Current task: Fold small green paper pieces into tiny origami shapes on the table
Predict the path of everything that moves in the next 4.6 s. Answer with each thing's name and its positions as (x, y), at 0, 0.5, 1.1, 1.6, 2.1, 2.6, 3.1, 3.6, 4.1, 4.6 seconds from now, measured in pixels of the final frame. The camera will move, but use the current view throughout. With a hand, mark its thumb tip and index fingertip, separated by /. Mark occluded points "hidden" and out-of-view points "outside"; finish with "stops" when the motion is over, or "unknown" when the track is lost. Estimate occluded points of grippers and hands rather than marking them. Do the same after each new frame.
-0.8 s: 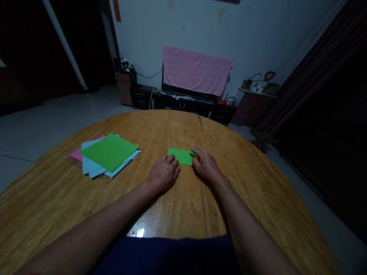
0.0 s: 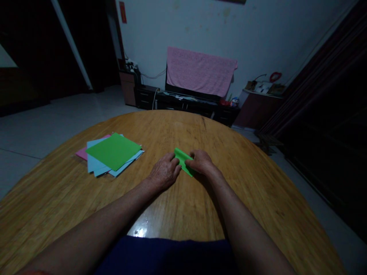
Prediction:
folded green paper: (183, 161) (185, 161) (183, 151) (178, 154) (176, 155) (179, 151) (181, 153) stops
left hand: (181, 165)/(179, 166) (180, 166)/(178, 166) (179, 147)/(180, 146) (173, 150)/(176, 148) (175, 152)/(177, 149) (178, 158)/(183, 153) (182, 159)/(185, 156) (181, 150)/(183, 154) stops
right hand: (189, 162)/(188, 162) (188, 157)/(187, 150) (188, 152)/(188, 147) (187, 157)/(183, 146) (179, 166)/(172, 164) (180, 160)/(173, 160) (183, 153)/(181, 150) (184, 153)/(183, 152) (186, 149)/(186, 146) (187, 149)/(187, 148)

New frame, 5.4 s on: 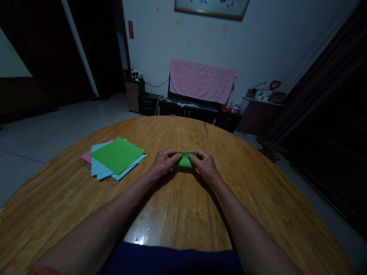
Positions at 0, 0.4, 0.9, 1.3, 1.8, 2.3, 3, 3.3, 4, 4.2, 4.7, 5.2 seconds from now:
left hand: (183, 156)/(182, 159) (182, 157)/(182, 160) (183, 158)/(184, 161) (186, 157)/(185, 157) (184, 158)/(183, 160) (187, 159)/(185, 154) (184, 157)/(183, 153) (183, 160)/(180, 161) (186, 157)/(183, 151) (186, 159)/(185, 152) (186, 159)/(185, 151) (185, 155)/(182, 155)

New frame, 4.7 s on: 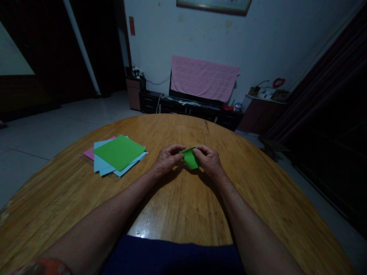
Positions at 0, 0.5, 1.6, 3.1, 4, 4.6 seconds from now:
folded green paper: (190, 158) (190, 157) (190, 157) (187, 157) (183, 155) (183, 155)
left hand: (187, 156)/(186, 148) (186, 153)/(183, 153) (186, 153)/(183, 150) (184, 152)/(182, 151) (181, 151)/(180, 151) (182, 150)/(180, 152)
right hand: (193, 150)/(192, 150) (194, 149)/(193, 149) (193, 150)/(192, 151) (193, 153)/(192, 153) (189, 157)/(191, 154) (189, 153)/(193, 155)

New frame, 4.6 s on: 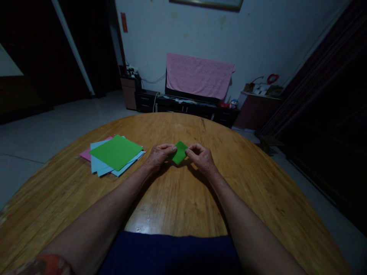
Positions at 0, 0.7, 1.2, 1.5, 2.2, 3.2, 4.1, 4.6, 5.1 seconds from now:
folded green paper: (179, 153) (178, 156) (177, 160) (177, 154) (177, 154) (173, 152) (172, 153) (177, 164) (183, 149)
left hand: (178, 148)/(177, 150) (178, 151)/(177, 153) (182, 152)/(180, 155) (178, 147)/(178, 149) (177, 146)/(175, 149) (172, 145)/(169, 147) (171, 146)/(167, 148) (180, 155)/(178, 157) (179, 149)/(174, 153)
right hand: (186, 150)/(189, 152) (185, 154)/(185, 155) (182, 156)/(184, 158) (182, 150)/(183, 151) (181, 152)/(181, 156) (177, 159)/(175, 162) (175, 160)/(175, 163) (179, 158)/(184, 161) (188, 148)/(188, 149)

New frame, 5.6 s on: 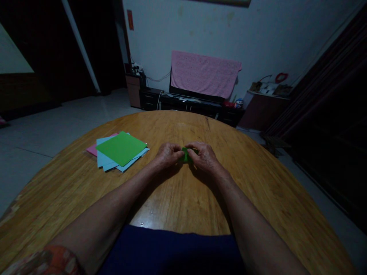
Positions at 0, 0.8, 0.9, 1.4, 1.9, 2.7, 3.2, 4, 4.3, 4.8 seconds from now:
folded green paper: (187, 155) (189, 153) (189, 153) (194, 149) (193, 150) (193, 150) (193, 151) (189, 158) (189, 149) (186, 153)
left hand: (185, 154)/(183, 156) (188, 154)/(185, 156) (188, 154)/(185, 156) (186, 150)/(185, 147) (188, 150)/(187, 147) (188, 147)/(185, 147) (187, 147)/(184, 148) (188, 150)/(185, 154) (183, 146)/(182, 148) (184, 146)/(182, 149)
right hand: (189, 152)/(183, 149) (190, 147)/(186, 146) (190, 147)/(186, 147) (198, 142)/(195, 142) (198, 142)/(195, 143) (196, 141)/(195, 141) (197, 141)/(195, 142) (189, 147)/(186, 149) (193, 148)/(191, 148) (191, 150)/(190, 150)

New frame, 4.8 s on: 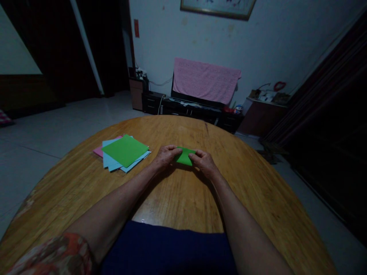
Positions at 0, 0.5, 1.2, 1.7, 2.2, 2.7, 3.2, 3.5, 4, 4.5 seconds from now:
folded green paper: (185, 157) (185, 164) stops
left hand: (183, 150)/(181, 153) (180, 157)/(180, 160) (179, 160)/(179, 160) (179, 168)/(179, 167) (179, 168)/(179, 163) (178, 169)/(179, 161) (179, 169)/(179, 161) (184, 168)/(180, 158) (175, 168)/(176, 158) (179, 169)/(177, 161)
right hand: (190, 155)/(188, 154) (190, 159)/(189, 163) (188, 165)/(184, 165) (188, 167)/(184, 164) (184, 169)/(183, 159) (192, 170)/(191, 156) (190, 167)/(187, 161) stops

